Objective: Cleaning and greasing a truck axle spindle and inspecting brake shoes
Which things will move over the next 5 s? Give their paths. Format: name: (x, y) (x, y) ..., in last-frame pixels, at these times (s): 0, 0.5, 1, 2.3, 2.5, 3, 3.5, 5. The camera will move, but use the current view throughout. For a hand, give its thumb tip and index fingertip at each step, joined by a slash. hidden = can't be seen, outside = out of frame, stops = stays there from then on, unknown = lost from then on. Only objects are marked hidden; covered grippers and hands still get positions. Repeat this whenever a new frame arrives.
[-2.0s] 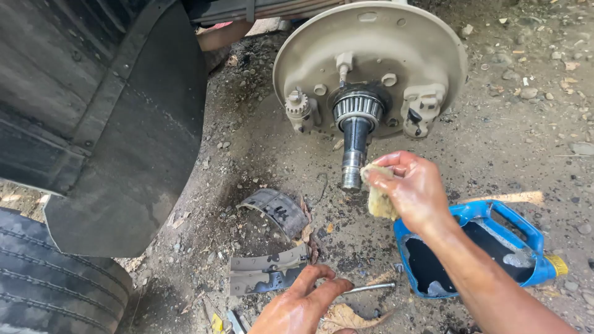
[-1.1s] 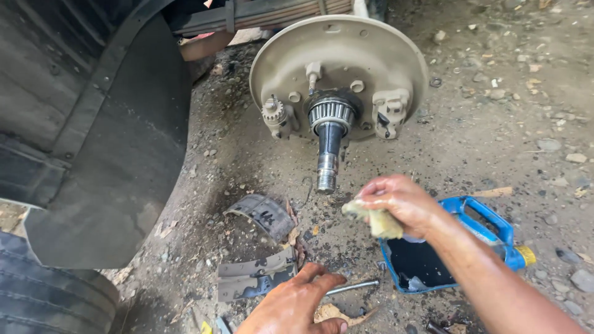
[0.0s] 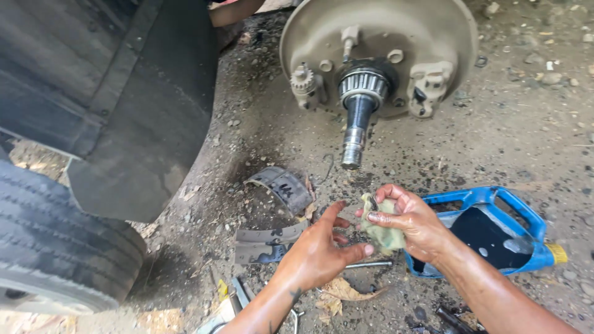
dirty yellow sponge: (382, 228) (366, 237) (362, 249) (367, 255) (363, 258) (363, 253) stops
white toothbrush: hidden hidden hidden hidden hidden hidden (444, 238) (457, 241)
left hand: (372, 251)/(339, 202) (357, 248)/(356, 220) (350, 275)/(353, 234) (353, 281)/(367, 252) (352, 282)/(364, 252) (350, 280)/(360, 265) (353, 282)/(363, 260) (356, 283)/(364, 247)
right hand: (374, 221)/(381, 203) (360, 223)/(359, 215) (423, 195)/(435, 194) (458, 245)/(452, 226) (467, 256)/(458, 219) (481, 255)/(466, 243) (465, 240)/(450, 227) (483, 257)/(470, 233)

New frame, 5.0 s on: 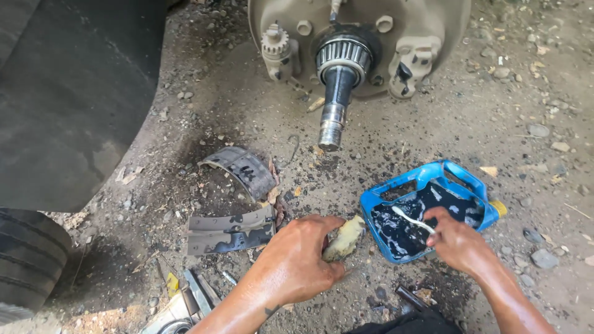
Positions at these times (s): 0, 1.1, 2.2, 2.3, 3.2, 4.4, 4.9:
dirty yellow sponge: (345, 239) (342, 242) (337, 241) (339, 242) (338, 242) (335, 247) (334, 247)
white toothbrush: (417, 223) (409, 201) (348, 179) (353, 171) (347, 175) (352, 166) (355, 165)
left hand: (334, 271)/(340, 233) (337, 275)/(337, 235) (326, 270)/(332, 236) (327, 273)/(334, 239) (326, 273)/(332, 243) (321, 276)/(331, 241) (323, 276)/(330, 238)
right hand: (439, 237)/(428, 215) (421, 211)/(410, 200) (367, 196)/(357, 181) (368, 189)/(359, 171) (368, 193)/(355, 174) (374, 184)/(361, 163) (380, 182)/(367, 164)

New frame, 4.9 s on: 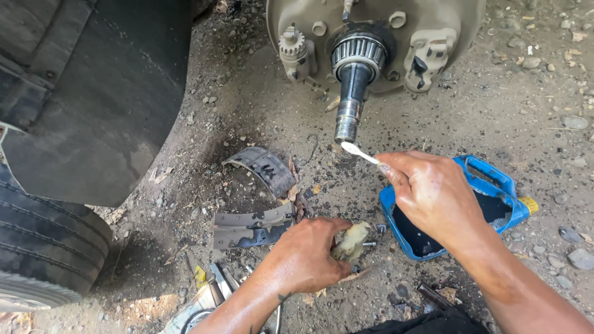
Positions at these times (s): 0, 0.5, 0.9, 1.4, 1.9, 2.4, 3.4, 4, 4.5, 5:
dirty yellow sponge: (351, 241) (353, 243) (352, 245) (351, 247) (351, 247) (352, 251) (357, 253) (356, 254) (356, 257) (356, 259)
white toothbrush: (370, 160) (367, 168) (365, 160) (368, 161) (362, 161) (376, 153) (381, 156) (357, 185) (382, 153) (375, 145)
left hand: (339, 269)/(347, 233) (339, 272)/(347, 237) (339, 272)/(346, 238) (337, 272)/(346, 244) (337, 273)/(347, 237) (337, 276)/(348, 241) (340, 276)/(351, 249) (339, 274)/(351, 245) stops
right hand: (396, 176)/(382, 158) (387, 180)/(370, 167) (390, 177)/(376, 157) (392, 175)/(378, 160) (367, 173)/(358, 176) (391, 169)/(375, 154) (389, 166)/(375, 164) (364, 189)/(352, 191) (393, 160)/(381, 165) (386, 152)/(373, 158)

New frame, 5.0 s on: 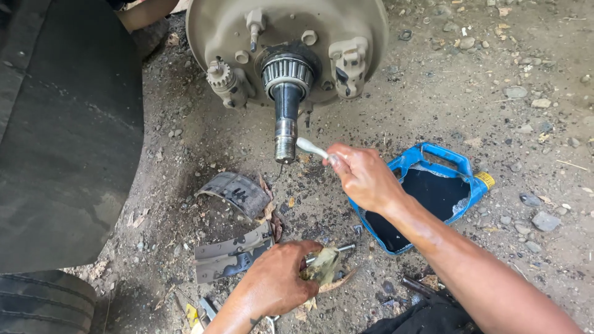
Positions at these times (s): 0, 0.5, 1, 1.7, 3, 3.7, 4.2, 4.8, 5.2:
dirty yellow sponge: (323, 266) (323, 266) (322, 268) (321, 270) (307, 239) (407, 193) (408, 184) (409, 190) (410, 193)
white toothbrush: (324, 154) (332, 152) (325, 146) (337, 133) (310, 258) (309, 235) (394, 259) (401, 264) (405, 267)
left hand: (305, 288)/(317, 253) (305, 289)/(318, 253) (305, 290)/(319, 252) (305, 289)/(317, 254) (307, 224)/(312, 227) (312, 239)/(315, 257) (397, 222)/(410, 214) (394, 218)/(387, 210) (401, 214)/(410, 214)
right hand: (335, 159)/(325, 166) (345, 160)/(337, 154) (342, 149)/(329, 142) (353, 137)/(345, 131) (320, 253)/(315, 249) (396, 223)/(404, 193) (410, 190)/(411, 183) (412, 188)/(410, 185) (392, 195)/(388, 209)

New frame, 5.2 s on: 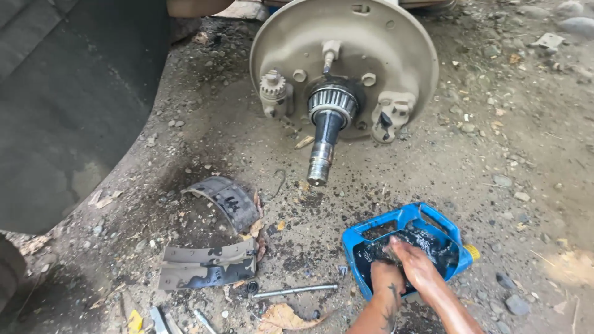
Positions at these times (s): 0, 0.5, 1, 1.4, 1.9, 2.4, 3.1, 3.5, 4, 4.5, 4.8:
dirty yellow sponge: (406, 245) (404, 250) (389, 252) (393, 253) hidden hidden (326, 135) (329, 134) (358, 151) (341, 178) (337, 165)
white toothbrush: (386, 318) (390, 323) (391, 309) hidden hidden hidden (386, 285) stops
left hand: (391, 263)/(399, 265) (384, 257)/(390, 269) (380, 265)/(379, 262) (399, 265)/(377, 249) (399, 274)/(404, 258) (413, 250)/(403, 267) (338, 288)/(343, 247) (318, 269)/(321, 230) (287, 283)/(292, 238) (293, 289)/(299, 242) (294, 291)/(304, 245)
right hand: (394, 243)/(386, 255) (411, 263)/(398, 245) (401, 250)/(394, 241) (403, 245)/(396, 247) (411, 233)/(406, 256) (416, 238)/(406, 247) (319, 145)/(331, 132) (328, 141)/(328, 132) (373, 138)/(352, 131) (349, 165)/(333, 167) (351, 142)/(324, 158)

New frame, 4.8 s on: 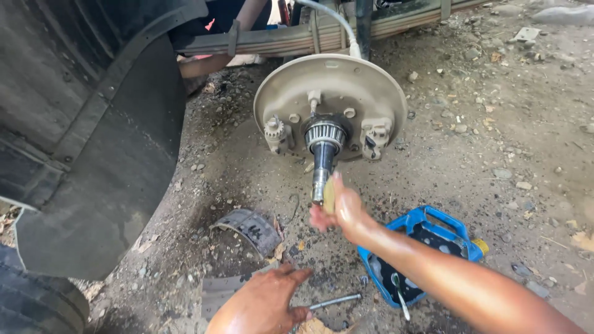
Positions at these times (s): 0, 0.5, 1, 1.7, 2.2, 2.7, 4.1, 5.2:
dirty yellow sponge: (329, 196) (328, 133) (332, 138) (343, 141) (322, 136) (337, 135) (317, 130) (332, 176)
left hand: (305, 316)/(310, 272) (303, 316)/(305, 280) (304, 317)/(304, 283) (304, 321)/(306, 281) (302, 321)/(306, 278) stops
right hand: (338, 175)/(319, 190) (322, 139)/(329, 131) (337, 148)/(334, 129) (342, 144)/(352, 131) (322, 151)/(325, 133) (339, 147)/(348, 124) (325, 140)/(319, 125) (343, 179)/(342, 159)

